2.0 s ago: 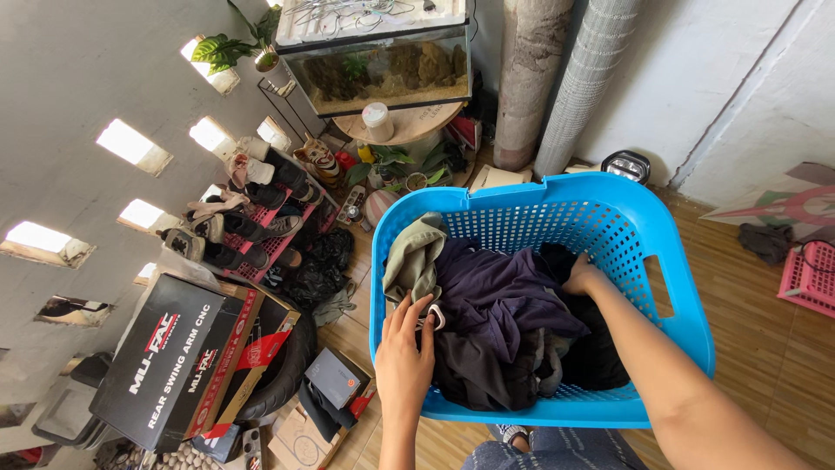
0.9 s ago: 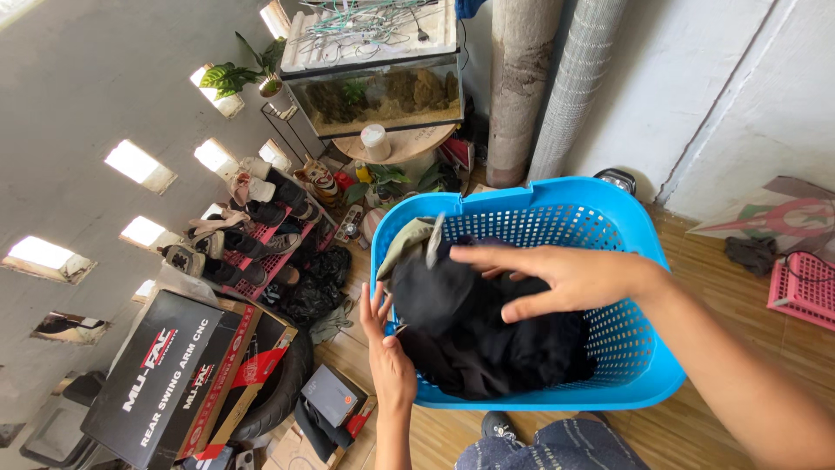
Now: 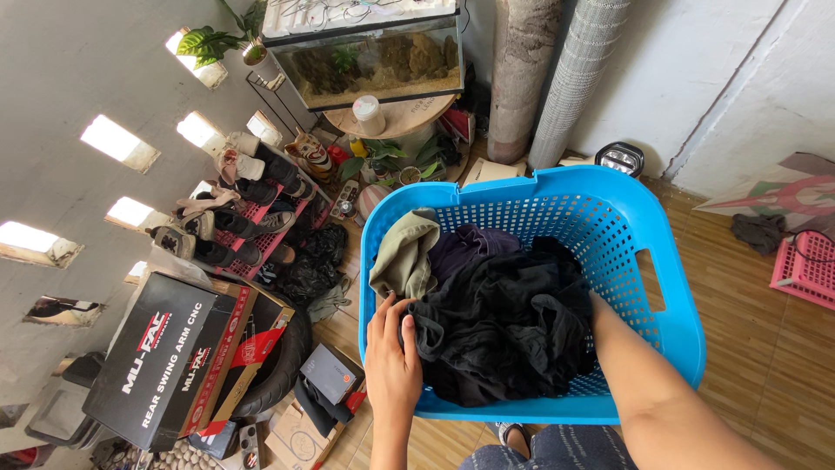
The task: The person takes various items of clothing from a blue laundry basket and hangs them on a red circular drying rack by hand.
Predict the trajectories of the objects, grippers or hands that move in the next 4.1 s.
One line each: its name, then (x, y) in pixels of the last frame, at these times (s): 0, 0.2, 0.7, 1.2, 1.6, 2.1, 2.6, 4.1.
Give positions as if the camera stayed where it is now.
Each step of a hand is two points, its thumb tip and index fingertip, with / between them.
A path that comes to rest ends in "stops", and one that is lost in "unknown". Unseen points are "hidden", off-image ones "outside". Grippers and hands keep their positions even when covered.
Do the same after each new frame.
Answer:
blue laundry basket: (528, 298) (530, 295) (528, 297) (528, 297) (524, 299) (523, 313) (524, 308) (535, 316)
dark brown-black garment: hidden hidden hidden hidden hidden (597, 203) (483, 316) (526, 287)
left hand: (407, 315)/(409, 299) (405, 313)/(409, 298) (404, 314)/(408, 300) (403, 312)/(406, 299) (396, 317)/(392, 292) (398, 327)/(390, 294) (423, 329)/(403, 309) (389, 330)/(376, 312)
right hand: (559, 309)/(565, 312) (556, 307)/(562, 310) (552, 303)/(560, 303) (544, 301)/(555, 298) (540, 257)/(551, 247) (620, 229)/(640, 151) (513, 317)/(508, 308) (489, 367)/(430, 328)

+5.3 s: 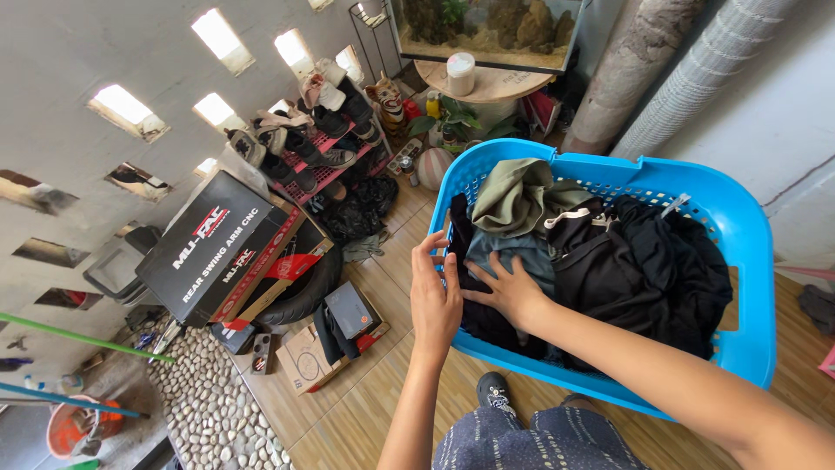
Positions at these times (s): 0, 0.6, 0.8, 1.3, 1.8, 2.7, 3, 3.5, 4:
dark brown-black garment: (600, 281) (561, 258) (579, 269) (547, 277) (557, 269) (673, 288) (659, 269) (648, 277) (652, 251)
olive green garment: (518, 197) (577, 144) (585, 154) (577, 161) stops
royal blue printed garment: hidden hidden hidden hidden hidden (602, 223) (588, 222) (570, 220) (585, 219)
left hand: (452, 254)/(441, 233) (453, 258)/(442, 236) (461, 263)/(449, 241) (460, 261)/(450, 242) (452, 260)/(440, 237) (462, 262)/(453, 238) (474, 267)/(468, 247) (615, 293)/(604, 221) (592, 320)/(589, 267)
right hand: (524, 336)/(462, 291) (641, 278)/(620, 229) (671, 291)/(661, 246) (610, 314)/(577, 270) (486, 330)/(464, 317) (699, 241)/(681, 198) (680, 222)/(678, 192) (632, 228)/(663, 172) (482, 250)/(486, 244)

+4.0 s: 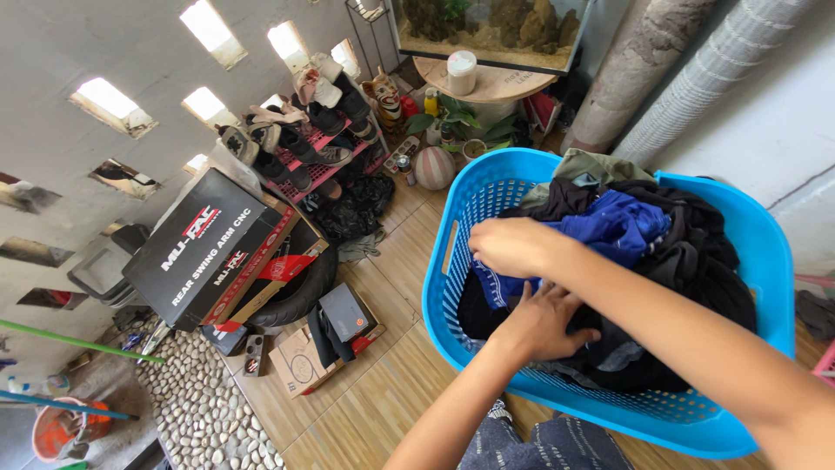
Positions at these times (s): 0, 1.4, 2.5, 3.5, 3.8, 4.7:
white tank top: hidden hidden (548, 374) (445, 321) (653, 308) (601, 308)
blue laundry basket: (608, 300) (567, 259) (629, 313) (626, 322) (635, 319) (598, 298)
royal blue printed garment: (594, 235) (515, 237) (685, 312) (753, 389) stops
pink garment: hidden (473, 264) (563, 313) (651, 253) (718, 259) (690, 287)
left hand: (594, 338)/(592, 282) (429, 273)/(449, 244) (436, 277)/(450, 241) (442, 284)/(459, 237) (442, 288)/(461, 237) (515, 293)/(520, 266)
right hand: (481, 260)/(485, 254) (481, 289)/(500, 271) (585, 327)/(569, 286) (633, 267)/(641, 257) (738, 288)/(731, 271) (701, 310)/(690, 289)

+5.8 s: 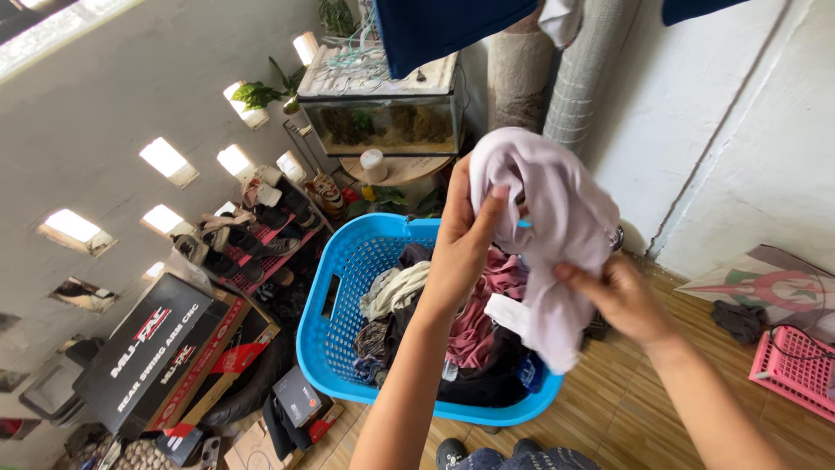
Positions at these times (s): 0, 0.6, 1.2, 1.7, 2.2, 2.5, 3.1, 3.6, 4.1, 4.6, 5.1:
white tank top: (548, 228) (674, 258) (683, 260) (655, 236) (676, 240) (667, 188) outside outside outside outside outside
left hand: (504, 198)/(506, 165) (641, 314)/(614, 270) (618, 199)/(612, 184) (649, 154)/(656, 112) (665, 89)/(575, 113) outside outside outside unknown
right hand: (561, 285)/(547, 274) (687, 289)/(680, 232) (722, 235)/(706, 257) (762, 190)/(759, 183) (819, 187)/(811, 177) outside outside unknown

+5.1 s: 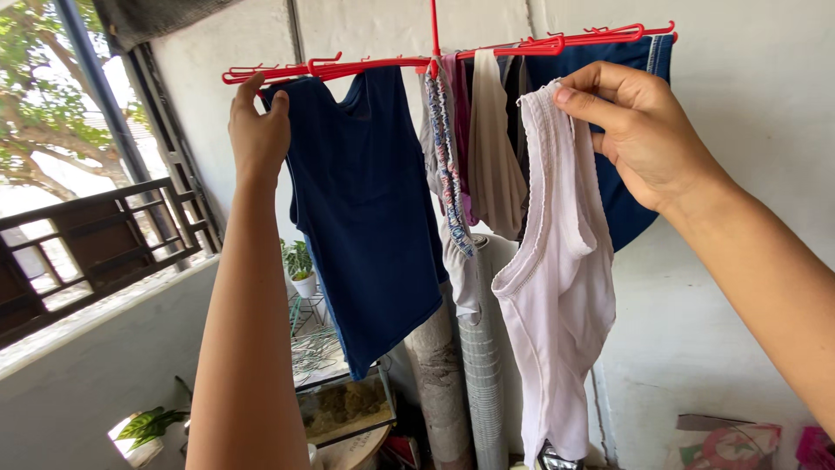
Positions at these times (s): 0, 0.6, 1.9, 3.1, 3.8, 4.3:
white tank top: (558, 281) (625, 250) (679, 218) outside (696, 188) (702, 175)
red circular drying rack: (437, 63) (467, 60) (433, 65) (480, 51) (470, 51) (456, 54)
left hand: (281, 95)/(255, 74) (397, 57)/(404, 64) (407, 54)/(368, 40) (581, 52)/outside (653, 11)/outside (636, 7)/outside
right hand: (565, 95)/(558, 98) (641, 22)/(643, 29) (607, 58)/(610, 47) outside outside outside

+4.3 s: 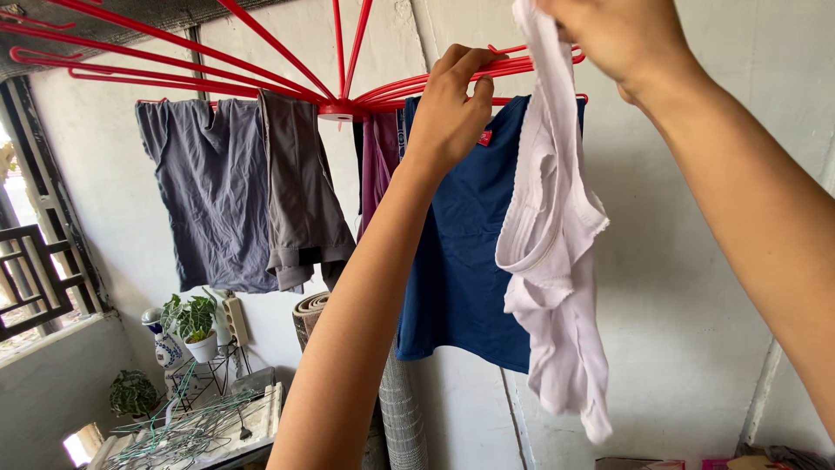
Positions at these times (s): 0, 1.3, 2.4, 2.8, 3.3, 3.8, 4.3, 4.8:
white tank top: (555, 235) (566, 227) (553, 282) (603, 280) (498, 251) (508, 259) (512, 269) (423, 230)
left hand: (483, 78)/(495, 58) (477, 184)/(437, 101) (509, 130)/(446, 80) (492, 103)/(458, 76) (458, 65)/(459, 103) (472, 88)/(469, 81) (450, 96)/(451, 76) (349, 132)/(349, 107)
right hand: outside/(534, 2) (626, 28)/(629, 34) (537, 122)/(523, 144) (560, 83)/(547, 107) (479, 71)/(479, 75) unknown

